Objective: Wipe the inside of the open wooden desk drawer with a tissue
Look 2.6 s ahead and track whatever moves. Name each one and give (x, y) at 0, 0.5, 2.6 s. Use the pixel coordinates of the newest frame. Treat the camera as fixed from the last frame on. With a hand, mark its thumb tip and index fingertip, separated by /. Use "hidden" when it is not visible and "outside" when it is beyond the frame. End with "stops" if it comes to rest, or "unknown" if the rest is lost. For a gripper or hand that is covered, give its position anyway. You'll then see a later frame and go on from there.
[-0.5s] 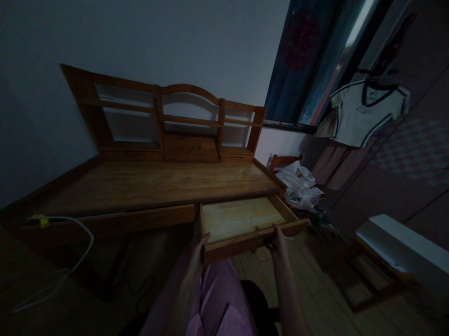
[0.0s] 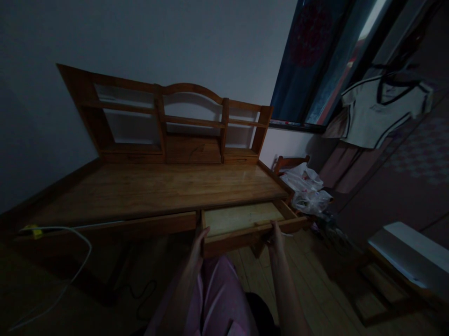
wooden desk drawer: (246, 223) (242, 217) (243, 206)
white tissue: (287, 235) (277, 221) (244, 184)
left hand: (209, 228)/(211, 228) (202, 217)/(206, 214) (243, 182)/(241, 180)
right hand: (272, 221)/(273, 224) (265, 208)/(267, 213) (248, 183)/(243, 189)

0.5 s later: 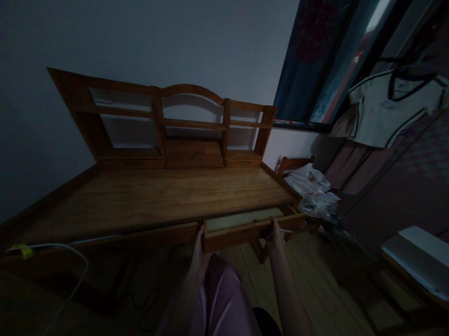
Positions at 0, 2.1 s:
wooden desk drawer: (247, 227) (249, 216)
white tissue: (285, 231) (248, 192)
left hand: (204, 228)/(208, 224) (247, 190)/(245, 187)
right hand: (272, 217)/(274, 222) (253, 191)/(248, 197)

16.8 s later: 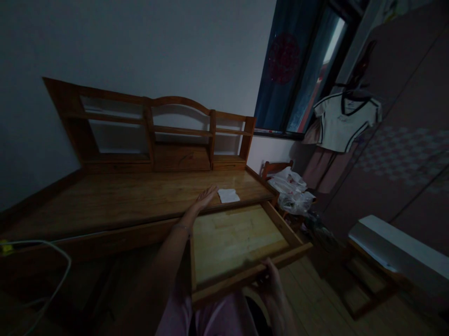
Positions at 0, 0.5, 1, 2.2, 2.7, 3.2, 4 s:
wooden desk drawer: (240, 245) (244, 256) (243, 261) (247, 262) (248, 259) stops
white tissue: (228, 195) (228, 195) (228, 195) (231, 198) (221, 220) (232, 214) (230, 221)
left hand: (216, 190)/(217, 187) (217, 190)/(217, 187) (222, 197)/(218, 188) (232, 203)/(233, 202) (225, 231)/(225, 222) (243, 215)/(237, 208) (240, 229)/(238, 220)
right hand: (263, 260)/(263, 265) (271, 276)/(270, 278) (273, 287)/(270, 288) (275, 296)/(273, 292) unknown

